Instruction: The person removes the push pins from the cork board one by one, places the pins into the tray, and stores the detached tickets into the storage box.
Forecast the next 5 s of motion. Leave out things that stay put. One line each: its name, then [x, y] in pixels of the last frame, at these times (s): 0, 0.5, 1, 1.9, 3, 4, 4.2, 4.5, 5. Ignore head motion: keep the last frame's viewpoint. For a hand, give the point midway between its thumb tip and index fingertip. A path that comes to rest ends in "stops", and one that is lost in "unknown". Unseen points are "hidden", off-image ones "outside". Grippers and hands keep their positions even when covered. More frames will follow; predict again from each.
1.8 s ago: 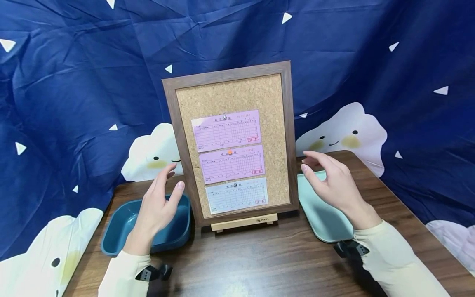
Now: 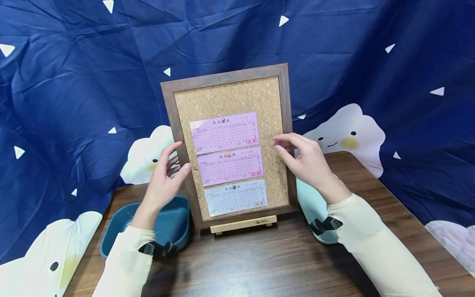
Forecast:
left hand: [191, 153] [194, 148] [196, 142] [201, 136] [202, 131] [205, 140] stops
right hand: [282, 145] [273, 140] [264, 133] [250, 125] [231, 120] stops

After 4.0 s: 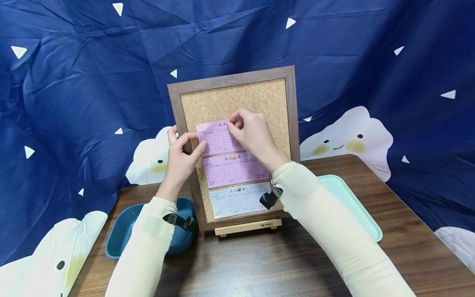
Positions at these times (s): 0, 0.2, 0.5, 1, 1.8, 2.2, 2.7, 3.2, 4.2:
pink paper ticket: [229, 136] [229, 136] [228, 136] [228, 137] [228, 137] [225, 135] [217, 137] [207, 138] [196, 142]
dark push pin: [229, 122] [229, 121] [229, 121] [228, 121] [232, 122] [235, 122] [240, 123] [250, 123] [269, 121]
left hand: [210, 141] [210, 141] [210, 141] [210, 141] [208, 142] [203, 141] [195, 143] [184, 145] [174, 145]
right hand: [235, 122] [236, 123] [236, 123] [236, 123] [239, 124] [243, 125] [248, 127] [258, 125] [277, 121]

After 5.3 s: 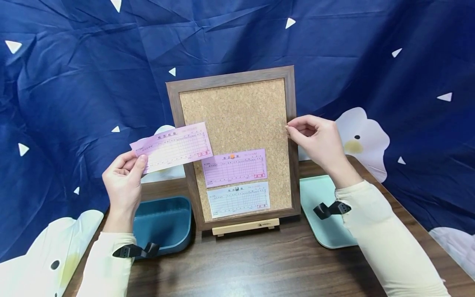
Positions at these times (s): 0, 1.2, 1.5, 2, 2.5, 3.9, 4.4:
pink paper ticket: [174, 148] [160, 162] [159, 166] [157, 174] [151, 179] [142, 199] [142, 207]
dark push pin: [286, 126] [306, 140] [311, 145] [318, 149] [325, 155] [331, 177] [331, 184]
left hand: [151, 154] [137, 166] [135, 170] [135, 177] [130, 183] [119, 204] [119, 212]
right hand: [293, 127] [313, 141] [318, 145] [325, 151] [332, 156] [339, 178] [338, 185]

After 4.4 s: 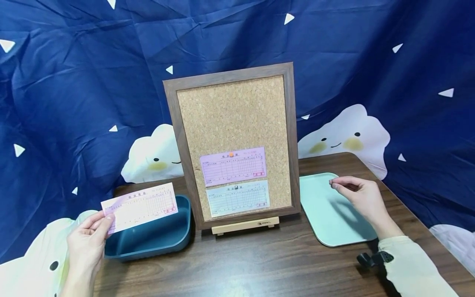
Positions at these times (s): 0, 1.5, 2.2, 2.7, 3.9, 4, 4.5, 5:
pink paper ticket: [140, 207] [146, 222] [147, 223] [147, 227] [164, 229] stops
dark push pin: [331, 182] [333, 197] [331, 199] [330, 206] stops
left hand: [118, 212] [128, 222] [129, 222] [127, 219] [140, 199] [143, 197] [155, 189] [164, 185]
right hand: [338, 183] [339, 196] [338, 196] [339, 194] [338, 177] [338, 176] [328, 171] [317, 166]

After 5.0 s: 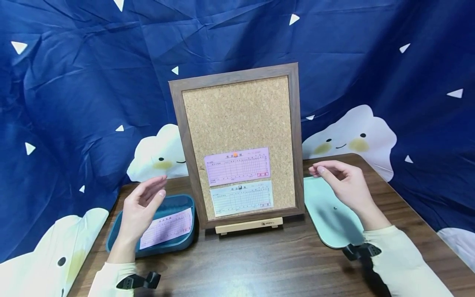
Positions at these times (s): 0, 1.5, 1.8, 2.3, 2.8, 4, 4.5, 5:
left hand: [169, 184] [191, 175] [195, 172] [201, 169] [208, 165] [214, 164] stops
right hand: [322, 167] [298, 164] [290, 162] [280, 162] [270, 160] [262, 155] stops

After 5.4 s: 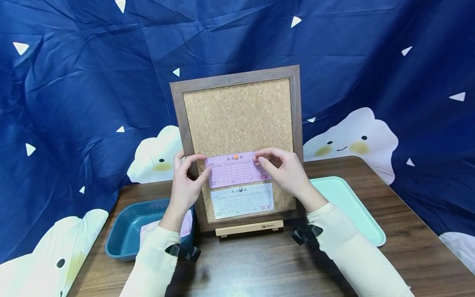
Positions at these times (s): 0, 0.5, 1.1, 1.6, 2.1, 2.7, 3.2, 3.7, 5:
left hand: [215, 164] [214, 162] [216, 164] [219, 173] stops
right hand: [263, 157] [263, 157] [263, 157] [262, 158] [250, 161] [243, 161] stops

